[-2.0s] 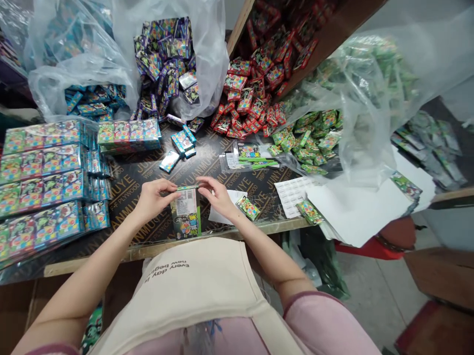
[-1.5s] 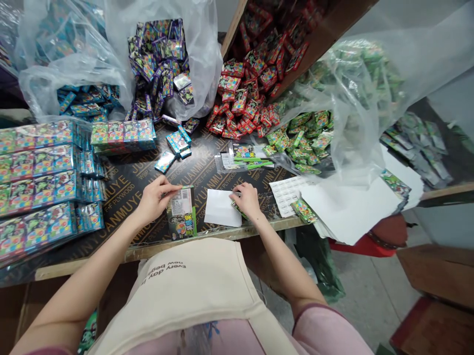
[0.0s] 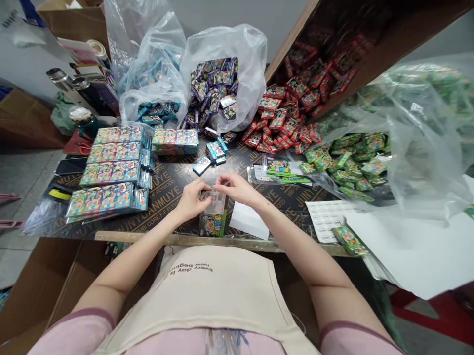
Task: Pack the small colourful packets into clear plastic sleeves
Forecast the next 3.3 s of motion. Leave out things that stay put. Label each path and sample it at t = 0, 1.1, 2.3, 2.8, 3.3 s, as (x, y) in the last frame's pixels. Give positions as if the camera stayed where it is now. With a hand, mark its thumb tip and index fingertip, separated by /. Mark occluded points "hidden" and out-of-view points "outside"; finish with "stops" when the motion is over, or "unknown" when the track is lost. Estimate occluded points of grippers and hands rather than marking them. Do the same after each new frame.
clear sleeve with printed card: (214, 213) (196, 206) (210, 211) stops
left hand: (211, 195)/(212, 193) (202, 225)/(215, 214) (213, 193)/(214, 185) (214, 192)/(212, 190) (208, 190)/(209, 189)
right hand: (212, 186)/(218, 189) (267, 207)/(267, 208) (264, 210)/(260, 207) (257, 190)/(257, 194) (209, 184)/(215, 186)

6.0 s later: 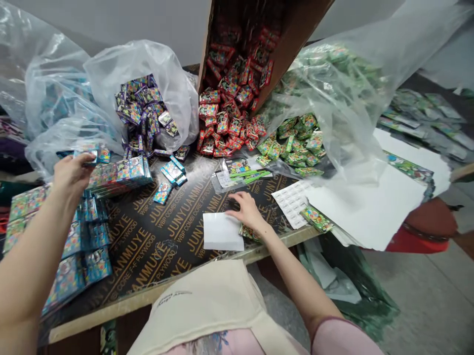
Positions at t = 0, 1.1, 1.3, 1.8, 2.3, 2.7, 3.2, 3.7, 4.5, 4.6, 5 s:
clear sleeve with printed card: hidden (181, 247) (171, 250) (164, 251) (164, 252) (169, 242) (175, 243) (176, 243) (177, 247) (176, 249) (178, 251)
right hand: (227, 209)/(229, 194) (190, 223)/(190, 198) (180, 224)/(184, 195) (167, 242)/(175, 227) (173, 225)/(174, 204) (171, 245)/(168, 227) (181, 210)/(177, 215) (181, 209)/(178, 214) (176, 218)/(175, 216) (174, 219)/(174, 217) (187, 225)/(182, 224)

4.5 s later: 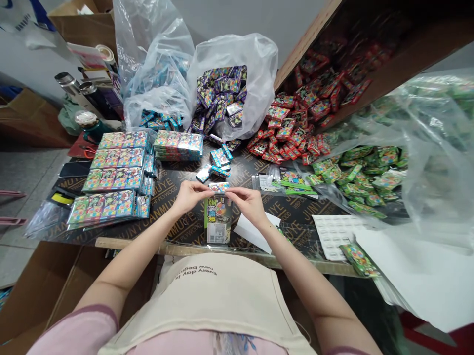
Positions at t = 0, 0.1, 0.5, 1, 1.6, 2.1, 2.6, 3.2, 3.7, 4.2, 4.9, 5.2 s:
clear sleeve with printed card: (218, 218) (217, 220) (219, 221) (194, 207) (189, 208) (198, 206) (196, 207) (191, 208) (191, 204) (192, 202) (197, 205) (193, 207)
blue packet: (218, 186) (218, 186) (218, 186) (225, 189) (227, 190) (222, 202) hidden hidden hidden hidden hidden hidden
purple packet: (233, 145) (233, 145) (233, 145) (233, 145) (233, 145) (233, 145) (235, 145) (239, 178) (237, 183) (225, 193) hidden hidden
left hand: (215, 194)/(213, 192) (215, 194)/(212, 192) (216, 203)/(217, 203) (179, 206)/(177, 203) (207, 217)/(212, 197) (213, 217)/(216, 184) (214, 217)/(220, 196) (209, 218)/(215, 199) (211, 213)/(215, 195) (212, 211)/(212, 177) (214, 216)/(216, 182) (211, 217)/(214, 185)
right hand: (226, 194)/(223, 192) (224, 193)/(223, 193) (234, 204)/(229, 201) (221, 198)/(225, 183) (225, 201)/(228, 180) (220, 216)/(220, 190) (233, 150)/(236, 139) (239, 187)/(246, 174) (238, 186)/(243, 173) (226, 204)/(225, 181) (263, 164)/(267, 153) (273, 161)/(269, 156)

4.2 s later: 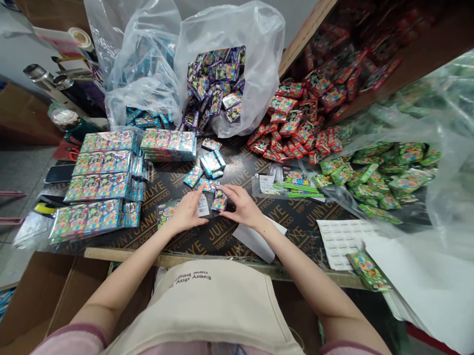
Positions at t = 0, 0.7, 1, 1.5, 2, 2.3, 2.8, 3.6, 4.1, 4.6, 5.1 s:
clear sleeve with printed card: (184, 211) (190, 214) (186, 216) (180, 217) (182, 217) (192, 215) (189, 219) (181, 221) (187, 221) (191, 227) (201, 245)
red packet: hidden hidden (279, 160) (214, 217) (219, 208) (215, 212) hidden hidden hidden hidden hidden
green packet: hidden hidden hidden hidden hidden hidden (337, 170) (217, 221) (215, 219) (214, 217) hidden
left hand: (206, 219)/(205, 183) (208, 224)/(209, 188) (205, 226)/(207, 191) (218, 208)/(214, 189) (198, 227)/(201, 193) (202, 226)/(200, 189) (201, 225)/(204, 196) (211, 222)/(205, 190) (191, 232)/(196, 193) (204, 236)/(196, 194) (196, 210)/(199, 209)
right hand: (221, 213)/(219, 188) (263, 166)/(267, 153) (274, 162)/(271, 155) (216, 234)/(212, 205) (218, 222)/(220, 198) (211, 231)/(220, 194) (335, 176)/(347, 167) (218, 231)/(216, 204) (215, 234)/(218, 204) (216, 230)/(223, 197) (216, 207)/(222, 202)

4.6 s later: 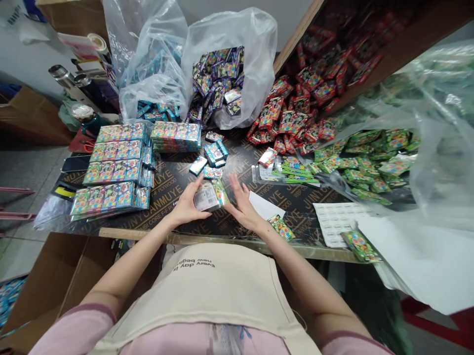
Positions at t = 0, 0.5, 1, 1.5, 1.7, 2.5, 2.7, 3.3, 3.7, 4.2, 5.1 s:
clear sleeve with printed card: (200, 199) (210, 212) (211, 211) (214, 212) (214, 211) (209, 201) stops
small white label sheet: (266, 209) (266, 209) (266, 209) (266, 209) (266, 209) (259, 219) (267, 209) (271, 206) (271, 206) (265, 206) (263, 231)
left hand: (211, 212)/(203, 175) (204, 187)/(206, 187) (210, 186)/(208, 186) (217, 193)/(215, 194) (216, 189)/(217, 187) (250, 208)/(248, 194) (248, 205)/(250, 201) (253, 214)/(244, 186) (250, 209)/(235, 194) (250, 207)/(248, 199) (250, 211)/(242, 210)
right hand: (221, 204)/(227, 176) (222, 184)/(226, 181) (222, 184)/(223, 184) (226, 189)/(222, 192) (238, 195)/(235, 184) (273, 225)/(277, 207) (291, 218)/(289, 207) (281, 212)/(286, 200) (279, 210)/(289, 195) (268, 218)/(267, 203) (273, 215)/(275, 215)

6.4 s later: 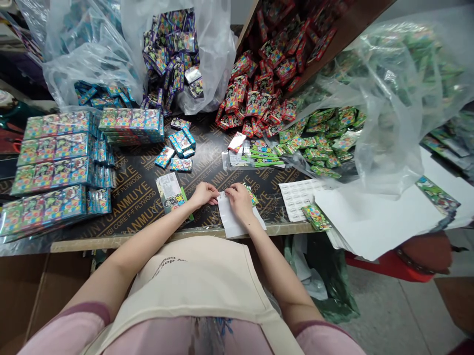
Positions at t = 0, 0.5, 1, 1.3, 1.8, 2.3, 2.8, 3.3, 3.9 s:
clear sleeve with printed card: (173, 195) (173, 195) (170, 200) (170, 206) (155, 214) (162, 212) (164, 173) (147, 218) (148, 220)
small white label sheet: (236, 216) (235, 216) (216, 222) stops
left hand: (223, 194)/(219, 195) (220, 194)/(219, 195) (172, 179)/(170, 173) (174, 181)/(179, 178) (175, 187)/(177, 186) (177, 184)/(179, 178) (159, 189)/(149, 173) (169, 185)/(170, 184) (172, 192)/(176, 190)
right hand: (227, 192)/(223, 192) (221, 192)/(216, 181) (225, 188)/(233, 172) (202, 174)/(212, 148) (173, 181)/(173, 152) (184, 169)/(192, 150) (198, 162)/(217, 150) (178, 181)/(181, 163) (184, 171)/(187, 169)

